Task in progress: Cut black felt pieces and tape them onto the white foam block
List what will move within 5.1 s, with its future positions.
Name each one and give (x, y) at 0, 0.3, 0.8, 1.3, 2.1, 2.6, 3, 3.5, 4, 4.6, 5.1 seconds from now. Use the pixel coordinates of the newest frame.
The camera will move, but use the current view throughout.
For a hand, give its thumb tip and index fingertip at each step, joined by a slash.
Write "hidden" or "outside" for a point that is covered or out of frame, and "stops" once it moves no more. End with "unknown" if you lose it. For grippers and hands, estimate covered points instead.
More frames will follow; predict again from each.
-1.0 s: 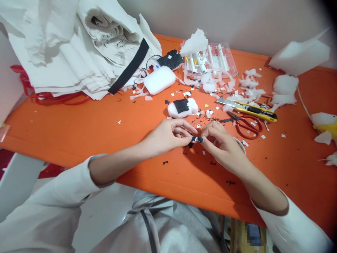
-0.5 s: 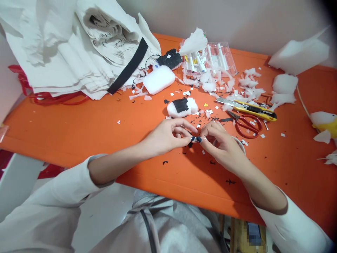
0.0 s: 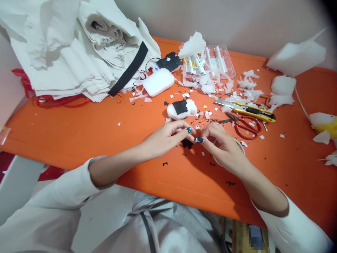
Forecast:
red-handled scissors: (243, 124) (243, 124) (243, 124) (243, 124) (243, 124) (251, 123) (239, 134) (215, 155) (212, 155) stops
small black felt piece: (196, 139) (197, 142) (196, 142) (195, 141) (191, 131) (191, 129) (193, 130) (194, 134) stops
left hand: (191, 134)/(195, 136) (195, 142)/(191, 147) (192, 140)/(189, 144) (194, 142)/(193, 142) (186, 132)/(188, 133) (188, 131)/(187, 133) (196, 131)/(189, 134) (197, 136)/(189, 141) stops
right hand: (201, 138)/(204, 145) (200, 143)/(199, 147) (209, 132)/(199, 133) (201, 142)/(200, 145) (264, 115)/(260, 115) (252, 129)/(254, 125) unknown

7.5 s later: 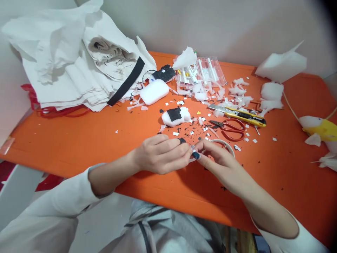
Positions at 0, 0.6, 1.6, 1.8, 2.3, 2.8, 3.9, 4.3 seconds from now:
small black felt piece: (192, 150) (192, 152) (190, 149) (191, 149) (191, 150) (191, 150) (186, 138) (189, 145)
left hand: (189, 156)/(187, 155) (189, 152)/(188, 155) (187, 149)/(183, 154) (188, 150)/(183, 154) (189, 151)/(183, 156) (188, 152)/(183, 156) (186, 139)/(183, 142) (186, 146)/(183, 151)
right hand: (195, 155)/(194, 160) (196, 152)/(196, 158) (195, 152)/(190, 152) (196, 150)/(190, 152) (196, 151)/(190, 152) (216, 134)/(214, 134) (198, 151)/(187, 138) (198, 148)/(194, 141)

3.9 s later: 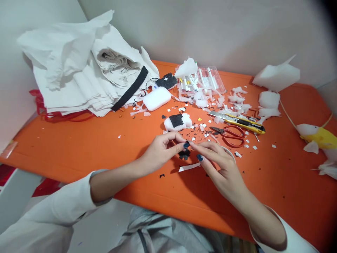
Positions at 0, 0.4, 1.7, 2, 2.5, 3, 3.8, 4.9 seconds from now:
white foam block with black felt patch: (177, 122) (177, 122) (178, 121) (193, 135) (197, 140) (196, 140) (199, 144) (179, 124)
small black felt piece: (188, 144) (191, 152) (202, 145) (209, 139) (206, 142) (205, 141) (207, 143) hidden
left hand: (188, 145)/(185, 148) (188, 152)/(185, 157) (174, 130)/(171, 116) (181, 142)/(186, 127) (184, 146)/(189, 133) (185, 148)/(189, 135) (186, 153)/(188, 138) (175, 128)/(174, 115)
right hand: (200, 158)/(189, 145) (200, 154)/(196, 147) (208, 144)/(206, 148) (212, 140)/(211, 144) (210, 141)/(208, 145) (208, 141)/(207, 146) (207, 142)/(211, 130) (186, 170)/(182, 169)

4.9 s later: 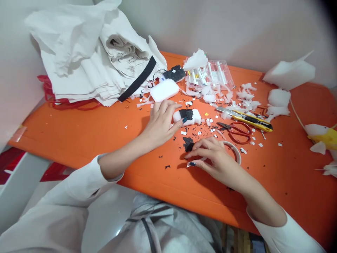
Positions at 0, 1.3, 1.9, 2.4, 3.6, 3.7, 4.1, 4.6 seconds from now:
roll of white tape: (227, 155) hidden hidden hidden (213, 144) (213, 145) (214, 145) (218, 145)
left hand: (182, 120)/(181, 108) (181, 125)/(185, 113) (181, 123)/(187, 110) (196, 144)/(192, 158) (198, 142)/(197, 146) (198, 143)/(197, 148) (196, 145)/(194, 150) (199, 146)/(195, 150)
right hand: (192, 162)/(187, 161) (199, 147)/(200, 149) (199, 145)/(199, 149) (203, 148)/(202, 150) (200, 142)/(208, 126) (199, 143)/(207, 127) (198, 146)/(206, 127) (200, 145)/(209, 128)

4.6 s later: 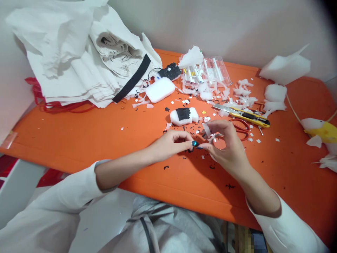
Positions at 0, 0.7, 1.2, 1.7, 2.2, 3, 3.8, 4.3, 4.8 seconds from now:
red-handled scissors: (239, 127) (239, 127) (239, 127) (239, 127) (239, 127) (239, 127) (239, 127) (233, 126) (233, 142)
roll of white tape: (216, 143) (218, 152) (218, 151) (219, 151) (219, 151) hidden (219, 145) stops
small black felt piece: (197, 145) (196, 141) (197, 142) (197, 142) (197, 143) (195, 137) (192, 134) (189, 131) (191, 129)
left hand: (196, 145)/(193, 150) (193, 142)/(192, 148) (194, 144)/(192, 150) (194, 143)/(193, 149) (195, 145)/(191, 149) (190, 134)/(193, 139) (189, 136)/(188, 140) (185, 132)/(187, 133) (190, 132)/(188, 136)
right hand: (198, 144)/(206, 127) (202, 140)/(202, 144) (201, 141)/(202, 145) (200, 141)/(201, 145) (200, 142)/(201, 145) (204, 138)/(201, 138) (209, 137)/(207, 118) (242, 132)/(240, 127) (227, 142)/(218, 144)

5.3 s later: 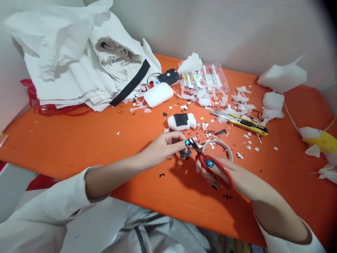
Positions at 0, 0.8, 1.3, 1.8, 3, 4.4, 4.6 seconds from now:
red-handled scissors: (211, 164) (209, 163) (209, 162) hidden (234, 135) stops
small black felt piece: (190, 142) (189, 143) (189, 143) (191, 147) hidden (193, 153) (194, 154)
left hand: (191, 143)/(186, 149) (190, 145)/(182, 151) (190, 146)/(186, 152) (194, 148)/(187, 154) (188, 158)/(193, 155) (191, 153)/(185, 158) (191, 153)/(186, 159)

